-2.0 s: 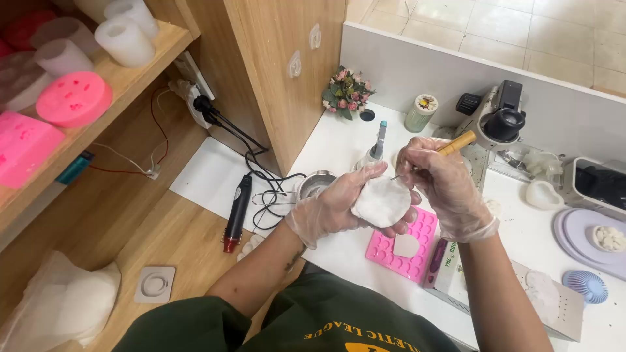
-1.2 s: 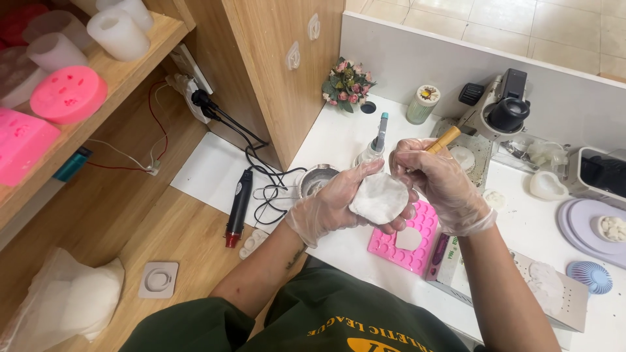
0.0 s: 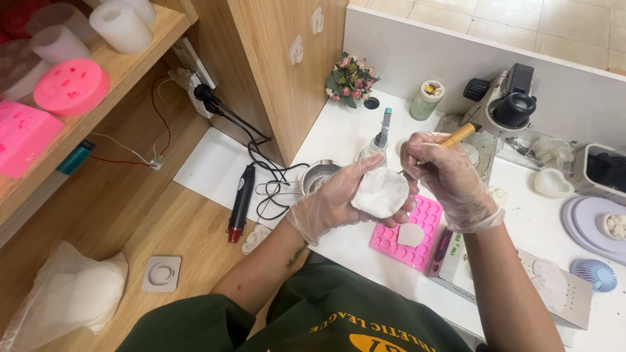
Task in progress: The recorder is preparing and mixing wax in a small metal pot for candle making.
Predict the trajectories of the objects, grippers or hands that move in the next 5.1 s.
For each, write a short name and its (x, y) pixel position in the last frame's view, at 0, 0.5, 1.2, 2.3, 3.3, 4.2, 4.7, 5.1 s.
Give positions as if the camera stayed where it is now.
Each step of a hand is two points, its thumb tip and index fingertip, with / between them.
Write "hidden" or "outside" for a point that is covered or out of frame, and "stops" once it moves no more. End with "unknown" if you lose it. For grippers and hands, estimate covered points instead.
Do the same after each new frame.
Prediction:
thin white wax petal: (380, 193) (379, 188) (376, 185) (379, 185) (448, 220) outside outside outside
cream silicone petal mold: (380, 195) (379, 190) (376, 187) (361, 162) (378, 176) (416, 199) (432, 208) (432, 208)
wooden-handled needle tool: (447, 143) (454, 144) (448, 147) (432, 181) (481, 233) outside outside outside
left hand: (379, 152)/(412, 177) (376, 147)/(410, 176) (368, 141)/(405, 173) (350, 150)/(366, 141) (357, 154)/(385, 156) (497, 226)/(489, 211) (624, 296)/(624, 298) (617, 298)/(615, 301)
right hand: (410, 155)/(411, 167) (422, 147)/(426, 168) (415, 153)/(420, 171) (411, 162)/(400, 157) (475, 212)/(443, 198) outside outside outside

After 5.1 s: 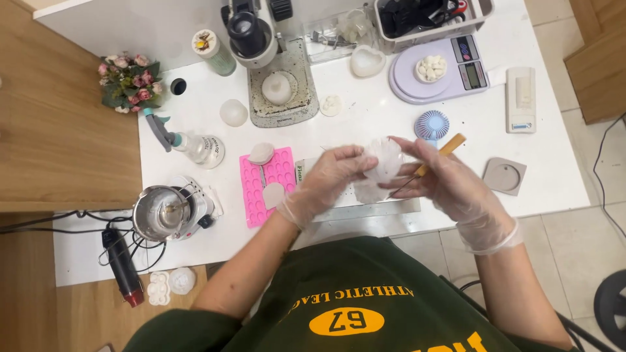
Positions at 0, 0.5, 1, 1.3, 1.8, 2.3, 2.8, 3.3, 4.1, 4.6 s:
thin white wax petal: (382, 160) (401, 174) (382, 174) (375, 162) (375, 161) (382, 163) (379, 162) (380, 163) (393, 164) (393, 164)
wooden-handled needle tool: (435, 158) (446, 167) (410, 155) (405, 146) (401, 146) (435, 151) (414, 158) (419, 159) (435, 173) hidden
left hand: (372, 158)/(379, 158) (402, 170)/(415, 154) (362, 147)/(366, 133) (364, 174)/(364, 143) (370, 181)/(368, 148) (379, 178)/(379, 149) (369, 176)/(376, 144) (370, 177)/(379, 143) (202, 172)/(201, 162) (263, 184)/(245, 172)
right hand: (421, 139)/(389, 146) (420, 170)/(419, 166) (391, 173)/(393, 168) (392, 165)/(393, 156) (380, 169)/(394, 139) (408, 161)/(412, 147) (403, 167)/(393, 150) (405, 165)/(399, 147) (436, 180)/(433, 178) (426, 181)/(426, 171)

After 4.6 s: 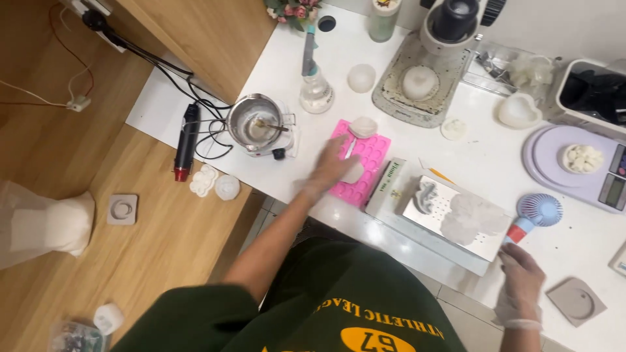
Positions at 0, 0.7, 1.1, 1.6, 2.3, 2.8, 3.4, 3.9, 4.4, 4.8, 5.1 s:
cream silicone petal mold: (363, 127) (368, 108) (227, 139) (169, 129) (156, 165) (201, 137) (222, 125) (214, 130) (224, 126) stops
long gold spoon: (273, 126) (273, 126) (273, 126) (273, 126) (265, 131) (262, 123) (258, 120) (265, 128) (254, 123) (264, 135) (255, 129)
left hand: (360, 157)/(347, 135) (366, 114)/(362, 109) (227, 145)/(237, 123) (153, 121)/(181, 118) (132, 162)/(158, 154) (191, 136)/(204, 131) (212, 115)/(230, 115) (201, 116)/(219, 118) (215, 121)/(230, 117) (219, 133)/(228, 126) (220, 130)/(227, 125)
right hand: (503, 254)/(507, 245) (415, 277)/(422, 270) (275, 145)/(308, 129) (255, 137)/(268, 152) (265, 126)/(275, 136) (272, 121)/(272, 134) (258, 124)/(265, 132) (271, 125)/(272, 140) (253, 126)/(261, 139) (264, 130)/(271, 140) (260, 130)/(261, 146)

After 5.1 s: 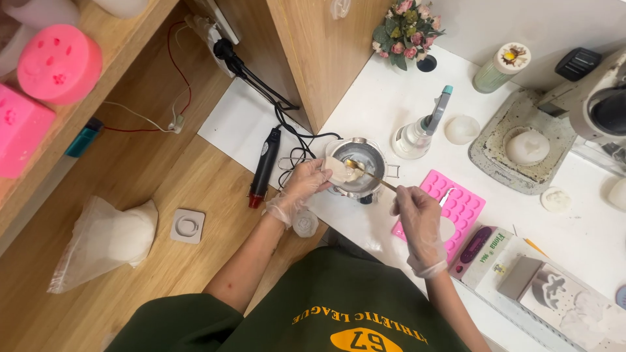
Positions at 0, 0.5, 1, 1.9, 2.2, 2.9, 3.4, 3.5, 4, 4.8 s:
cream silicone petal mold: (335, 171) (337, 170) (341, 169) (343, 165) (341, 160) (339, 159) (338, 157) (337, 156) (339, 158) (335, 155)
left hand: (332, 171)/(333, 162) (333, 167)/(337, 165) (333, 166)/(335, 160) (335, 164)/(337, 158) (332, 160)/(333, 152) (335, 162)/(335, 150) (336, 163)/(332, 149) (335, 163)/(330, 149) (340, 165)/(334, 152) (339, 166)/(332, 155)
right hand: (400, 189)/(394, 205) (392, 183)/(395, 189) (392, 194)/(389, 208) (388, 187)/(389, 201) (387, 184)/(389, 194) (380, 187)/(383, 200) (387, 177)/(386, 188) (392, 180)/(386, 193) (390, 191)/(391, 202) (379, 193)/(381, 204)

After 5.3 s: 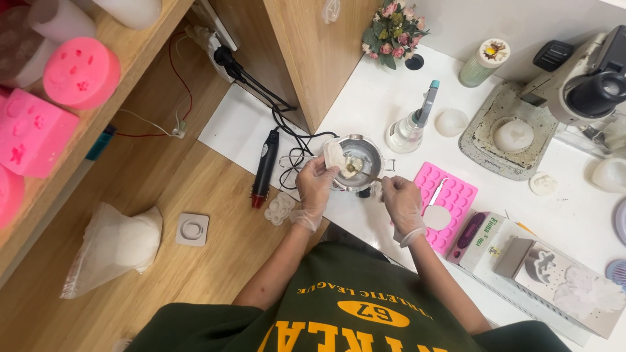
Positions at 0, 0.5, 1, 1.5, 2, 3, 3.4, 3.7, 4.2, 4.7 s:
cream silicone petal mold: (334, 155) (334, 154) (334, 155) (334, 153) (335, 155) (340, 156) (346, 162) (347, 165) (338, 163) (350, 167)
left hand: (337, 167)/(329, 156) (339, 166)/(332, 160) (335, 168)/(329, 161) (338, 164)/(331, 159) (337, 165)/(331, 158) (338, 163)/(333, 155) (333, 158)/(331, 155) (333, 158)/(335, 159) (329, 157)/(327, 155) (335, 158)/(338, 160)
right hand: (385, 178)/(382, 192) (382, 190)/(384, 200) (387, 180)/(382, 193) (384, 191)/(385, 207) (386, 179)/(386, 191) (384, 178)/(384, 190) (395, 184)/(389, 197) (389, 184)/(390, 193) (392, 181)/(387, 192) (389, 187)/(391, 196)

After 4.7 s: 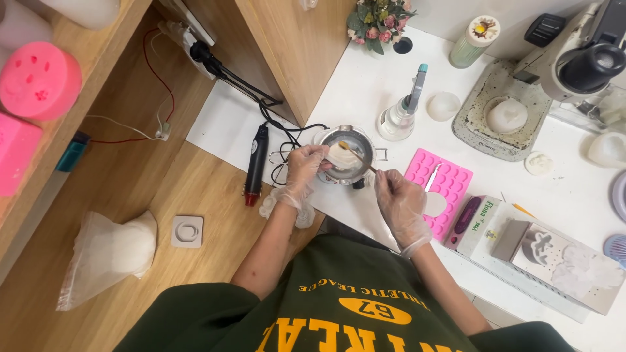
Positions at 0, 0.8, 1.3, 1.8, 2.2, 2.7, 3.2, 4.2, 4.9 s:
right hand: (379, 173)/(382, 182) (392, 168)/(386, 182) (384, 169)/(388, 177) (391, 168)/(387, 185) (383, 172)/(388, 183) (392, 168)/(387, 181) (383, 172)/(387, 184) (377, 173)/(381, 186) (383, 170)/(386, 179)

